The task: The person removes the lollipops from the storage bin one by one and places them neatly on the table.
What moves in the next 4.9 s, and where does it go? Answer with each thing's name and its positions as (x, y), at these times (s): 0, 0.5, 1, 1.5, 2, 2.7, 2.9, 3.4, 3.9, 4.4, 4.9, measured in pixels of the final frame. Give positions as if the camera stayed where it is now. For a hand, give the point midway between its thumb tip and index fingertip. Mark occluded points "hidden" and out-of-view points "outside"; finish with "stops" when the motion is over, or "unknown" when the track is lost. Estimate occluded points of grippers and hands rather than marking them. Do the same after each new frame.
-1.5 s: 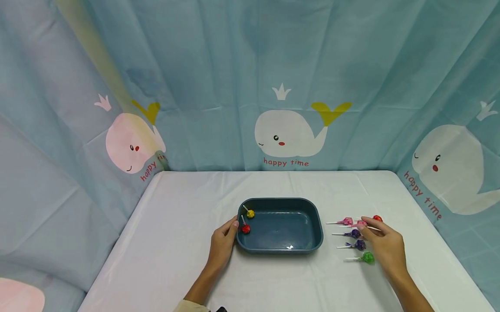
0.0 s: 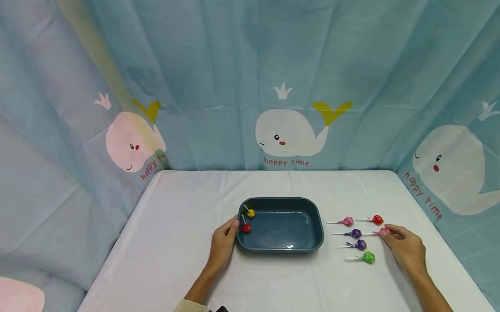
right hand: (385, 230) (385, 230) (381, 223) (362, 218) (343, 214) (317, 211) (310, 211) (294, 215) (278, 215) (264, 219) (252, 222)

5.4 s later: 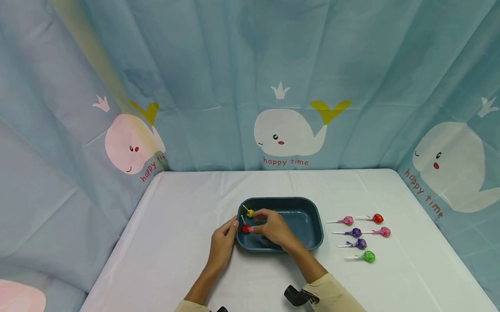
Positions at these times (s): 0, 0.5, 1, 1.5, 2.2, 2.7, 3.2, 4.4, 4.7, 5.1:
red lollipop: (245, 228) (245, 228) (244, 228) (245, 229) (259, 223) (271, 216) (281, 218) (313, 217) (322, 218) (335, 221)
right hand: (245, 225) (241, 227) (239, 230) (239, 230) (254, 222) (263, 217) (274, 217) (308, 217) (318, 217) (330, 219)

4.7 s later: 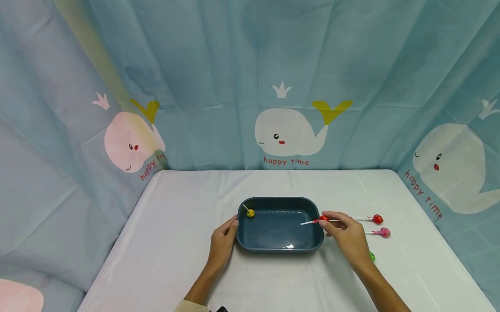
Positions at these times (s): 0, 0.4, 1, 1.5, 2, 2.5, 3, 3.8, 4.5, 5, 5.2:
red lollipop: (323, 218) (335, 222) (352, 228) (363, 232) (377, 237) (389, 241) (394, 244) stops
right hand: (318, 217) (331, 219) (346, 226) (359, 232) (374, 235) (388, 239) (395, 243) (392, 241) (383, 230) (356, 223) (346, 220)

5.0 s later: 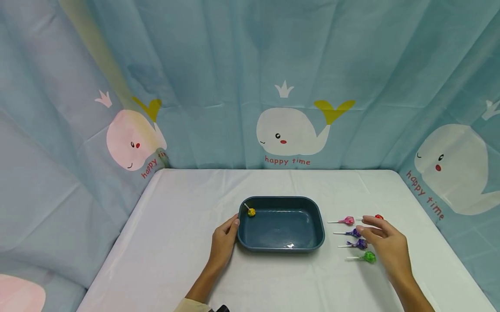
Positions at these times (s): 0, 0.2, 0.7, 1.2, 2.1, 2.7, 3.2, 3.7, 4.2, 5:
right hand: (358, 223) (347, 220) (326, 215) (309, 213) (276, 210) (260, 210) (251, 212) (246, 213) (242, 218) (247, 217)

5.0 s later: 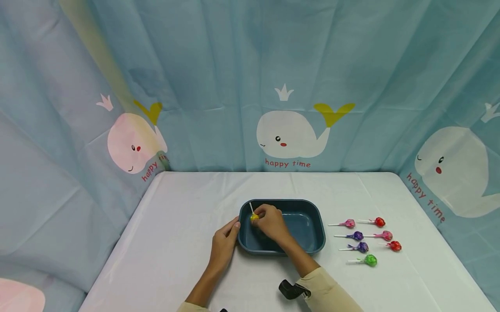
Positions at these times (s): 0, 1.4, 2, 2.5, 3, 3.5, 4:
yellow lollipop: (255, 217) (296, 220) (316, 224) (334, 228) (352, 234) (370, 241) (388, 250)
right hand: (247, 220) (289, 220) (311, 222) (327, 224) (346, 231) (366, 240) (388, 248)

